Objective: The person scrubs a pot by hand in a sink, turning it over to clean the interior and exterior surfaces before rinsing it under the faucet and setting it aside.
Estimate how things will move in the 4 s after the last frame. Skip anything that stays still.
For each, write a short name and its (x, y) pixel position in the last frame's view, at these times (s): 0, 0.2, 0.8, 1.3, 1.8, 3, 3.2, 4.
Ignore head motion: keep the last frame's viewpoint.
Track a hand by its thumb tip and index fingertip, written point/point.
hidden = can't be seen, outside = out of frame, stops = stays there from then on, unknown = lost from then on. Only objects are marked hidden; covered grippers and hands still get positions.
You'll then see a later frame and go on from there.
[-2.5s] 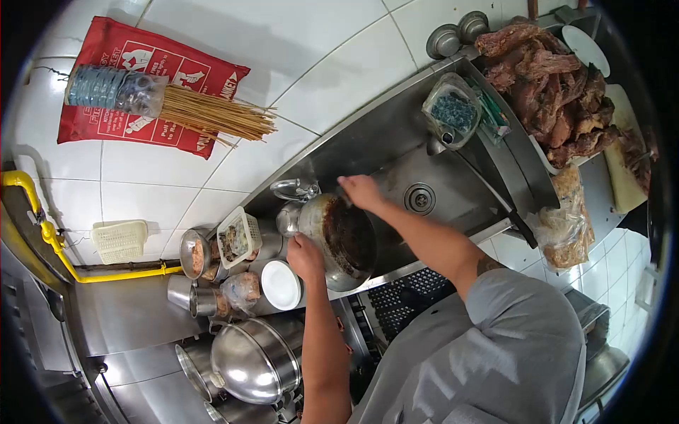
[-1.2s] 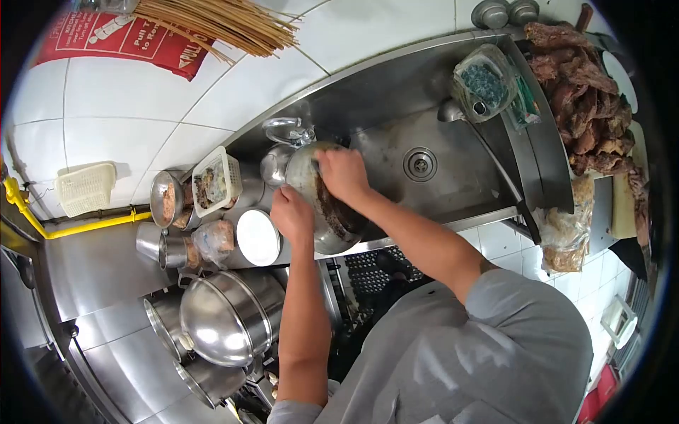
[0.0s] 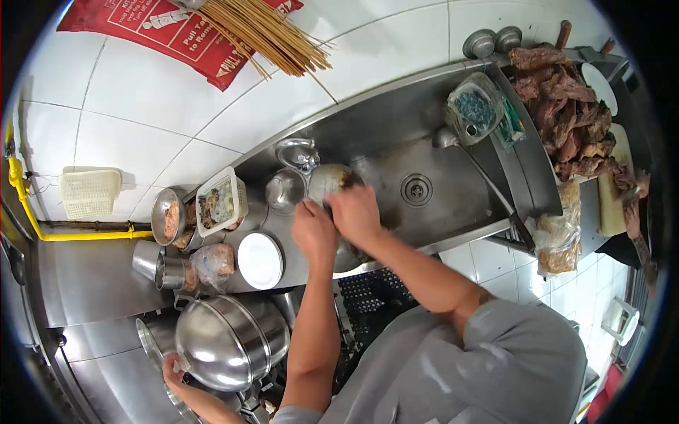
steel wool scrubber: hidden hidden (328, 177) (347, 231) (347, 221) (346, 207) (337, 190) (332, 198)
right hand: (328, 198)/(335, 205) (330, 177)/(337, 186) (335, 183)/(340, 195) (346, 229)/(355, 239) (343, 225)/(352, 231) (343, 207)/(350, 218) (337, 186)/(342, 198) (331, 195)/(339, 203)

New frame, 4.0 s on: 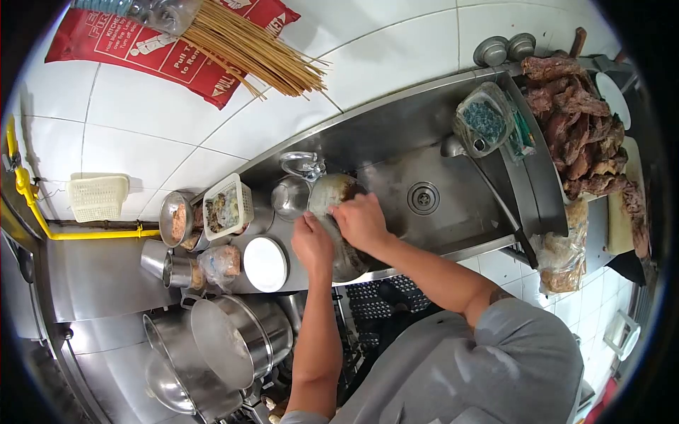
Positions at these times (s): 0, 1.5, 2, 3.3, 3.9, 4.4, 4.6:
steel wool scrubber: (334, 211) (334, 192) (340, 176) (339, 192) (332, 186) (343, 176) (347, 173)
right hand: (333, 208)/(341, 216) (333, 189)/(343, 196) (339, 169)/(347, 179) (337, 186)/(346, 195) (331, 180)/(339, 188) (328, 181)/(330, 188) (344, 170)/(348, 180)

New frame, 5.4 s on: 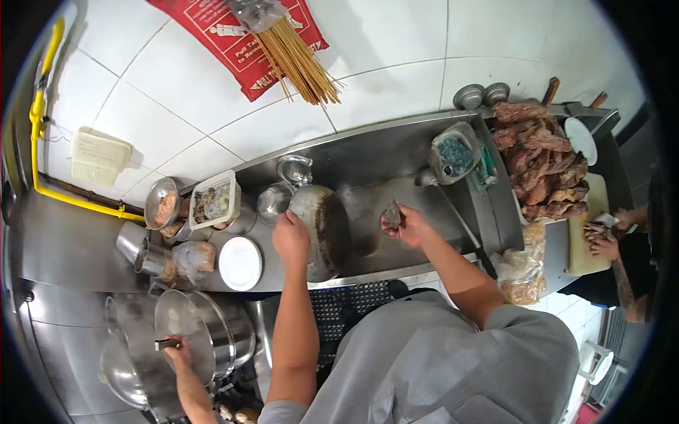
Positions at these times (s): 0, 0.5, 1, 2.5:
steel wool scrubber: (392, 216) (451, 140) hidden hidden
right hand: (395, 202)/(387, 210) (450, 136)/(456, 135) (452, 148)/(452, 146) (312, 201)/(308, 190)

